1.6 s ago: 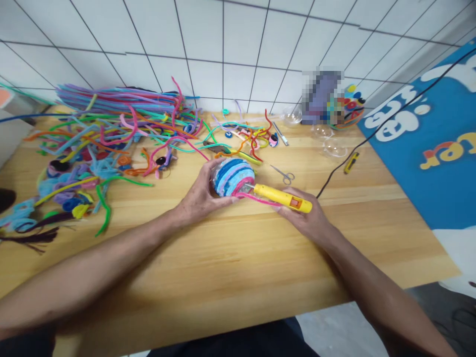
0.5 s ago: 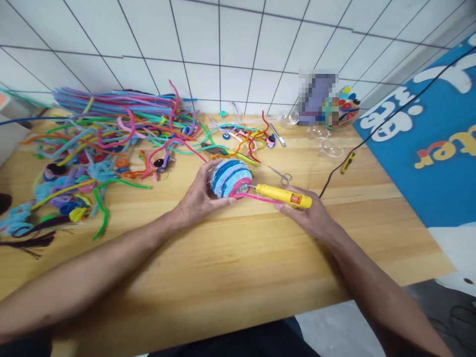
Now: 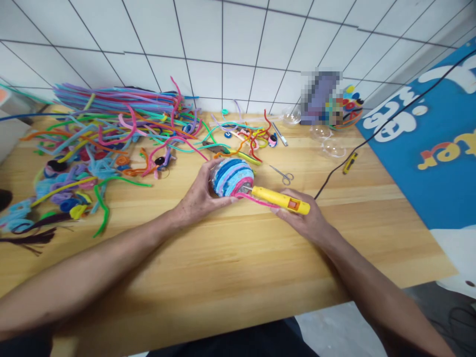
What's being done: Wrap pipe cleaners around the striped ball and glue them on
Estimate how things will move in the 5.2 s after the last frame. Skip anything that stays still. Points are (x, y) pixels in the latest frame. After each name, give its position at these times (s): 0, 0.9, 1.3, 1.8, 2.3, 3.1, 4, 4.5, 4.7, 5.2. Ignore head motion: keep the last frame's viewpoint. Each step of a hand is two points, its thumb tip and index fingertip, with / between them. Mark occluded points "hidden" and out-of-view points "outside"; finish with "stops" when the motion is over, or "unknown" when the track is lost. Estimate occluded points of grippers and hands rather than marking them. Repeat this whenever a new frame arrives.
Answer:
yellow hot glue gun: (281, 199) (275, 207) (277, 206) (276, 206) (276, 206) (279, 201) (275, 205) (278, 203) (312, 173) (327, 165)
pink pipe cleaner: (255, 200) (252, 205) (253, 205) (253, 205) (252, 205) (254, 203) (253, 206) (253, 204) (265, 193) (274, 197)
right hand: (269, 208)/(274, 207) (269, 213)/(269, 211) (266, 213)/(267, 208) (268, 214)/(268, 210) (268, 213)/(267, 209) (269, 209)/(274, 207) (268, 212)/(269, 209) (268, 211)/(270, 208) (294, 179)/(294, 176) (324, 164)/(336, 157)

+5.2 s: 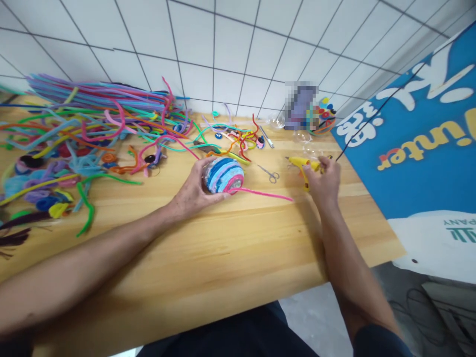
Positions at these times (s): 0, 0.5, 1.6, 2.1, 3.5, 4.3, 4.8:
pink pipe cleaner: (262, 193) (244, 183) (247, 184) (245, 184) (235, 186) stops
right hand: (304, 164)/(314, 159) (237, 183)/(239, 186) (236, 181)/(240, 185) (233, 184)/(238, 187) (236, 186)/(240, 191) stops

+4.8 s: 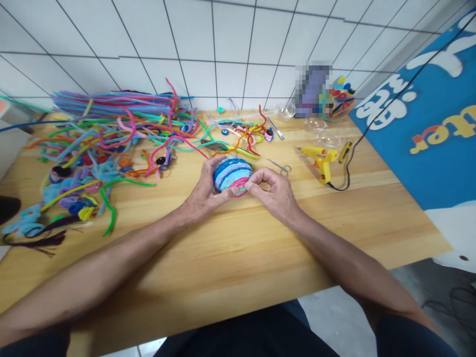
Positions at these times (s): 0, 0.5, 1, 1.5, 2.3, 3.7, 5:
pink pipe cleaner: (242, 183) (243, 185) (243, 183) (243, 182) (243, 179) (253, 171) (253, 172)
left hand: (237, 192)/(225, 158) (238, 197)/(225, 158) (232, 193)/(227, 158) (236, 198)/(228, 158) (240, 197)/(230, 152) (238, 182)/(230, 157) (240, 181)/(233, 157)
right hand: (244, 183)/(250, 188) (246, 185)/(250, 189) (245, 184)/(251, 187) (246, 183)/(251, 187) (240, 177)/(251, 181) (238, 187)/(245, 171) (243, 186)/(242, 172)

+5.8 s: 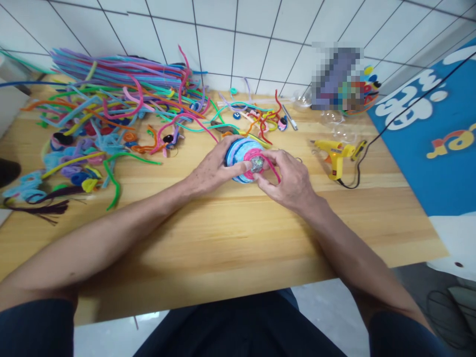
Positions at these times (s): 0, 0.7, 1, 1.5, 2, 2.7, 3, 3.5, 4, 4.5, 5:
blue striped ball: (244, 159) (244, 157) (244, 161) (246, 163) (247, 168) (247, 167) (248, 167) (247, 169) (247, 166) (248, 167) (246, 162)
pink pipe cleaner: (267, 161) (268, 161) (270, 162) (277, 197) (280, 206) (280, 206) (280, 206) (287, 213) (261, 176) (261, 177) (255, 172)
left hand: (252, 165)/(245, 140) (255, 178)/(243, 137) (254, 177)/(246, 142) (255, 182)/(251, 145) (253, 181)/(252, 151) (250, 187)/(254, 152) (254, 183)/(255, 151) (255, 180)/(251, 152) (253, 178)/(249, 148) (252, 180)/(251, 148) (253, 181)/(245, 139)
right hand: (254, 174)/(255, 155) (255, 172)/(255, 157) (255, 173)/(256, 154) (260, 163)/(264, 169) (257, 170)/(263, 176) (259, 171)/(265, 176) (256, 170)/(264, 175) stops

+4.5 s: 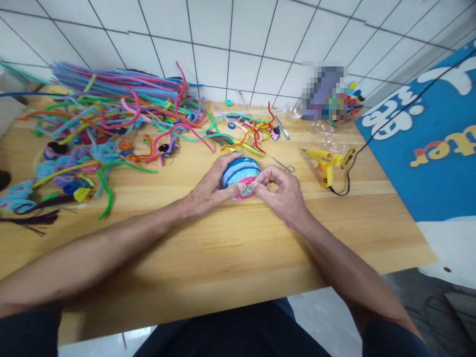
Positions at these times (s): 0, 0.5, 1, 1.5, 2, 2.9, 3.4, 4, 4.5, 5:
blue striped ball: (241, 176) (239, 171) (236, 171) (236, 171) (237, 172) (238, 170) (239, 170) (238, 171) (234, 167) (232, 163)
yellow hot glue gun: (326, 160) (326, 160) (326, 160) (326, 160) (326, 160) (326, 160) (326, 160) (326, 161) (317, 180) (281, 193)
pink pipe cleaner: (254, 185) (248, 181) (245, 178) (246, 180) (246, 179) (249, 178) (268, 183) (263, 179) (257, 172) (266, 162)
left hand: (245, 189)/(244, 157) (246, 189)/(239, 149) (245, 187)/(233, 153) (244, 186)/(234, 154) (243, 187)/(235, 154) (243, 187)/(237, 155) (243, 190)/(236, 150) (244, 192)/(230, 151) (241, 185)/(228, 148) (238, 178)/(223, 146)
right hand: (252, 184)/(256, 188) (250, 182)/(254, 185) (249, 182)/(252, 185) (246, 182)/(252, 184) (248, 180)/(252, 183) (249, 179)/(255, 179) (283, 171)/(288, 179) (311, 170)/(318, 170) (293, 184)/(293, 173) (275, 194)/(268, 187)

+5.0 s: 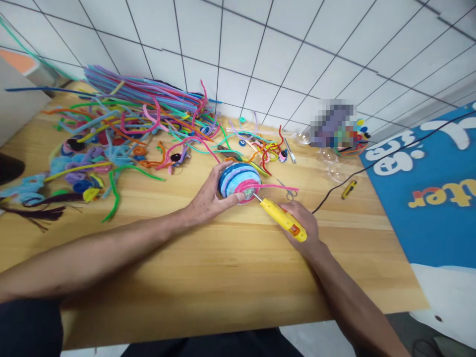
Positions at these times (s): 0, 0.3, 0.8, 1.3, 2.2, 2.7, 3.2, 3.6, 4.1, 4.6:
blue striped ball: (239, 182) (242, 187) (243, 189) (243, 189) (245, 192) (247, 196) stops
yellow hot glue gun: (283, 218) (280, 218) (281, 220) (280, 223) (294, 199) (283, 209) stops
pink pipe cleaner: (272, 186) (275, 193) (279, 188) (276, 189) (277, 188) (278, 223) (279, 222) (277, 210) (278, 216) (278, 218)
left hand: (243, 198)/(233, 164) (244, 204)/(239, 169) (245, 205)/(241, 170) (246, 205)/(241, 170) (245, 214)/(244, 172) (245, 219)/(248, 178) stops
right hand: (276, 218)/(271, 209) (273, 216)/(268, 208) (274, 218)/(268, 209) (275, 219)/(269, 211) (287, 211)/(278, 212) (285, 218)/(285, 226) (283, 216)/(286, 226) (284, 216)/(279, 224) (285, 219)/(286, 228) (282, 221)/(286, 228)

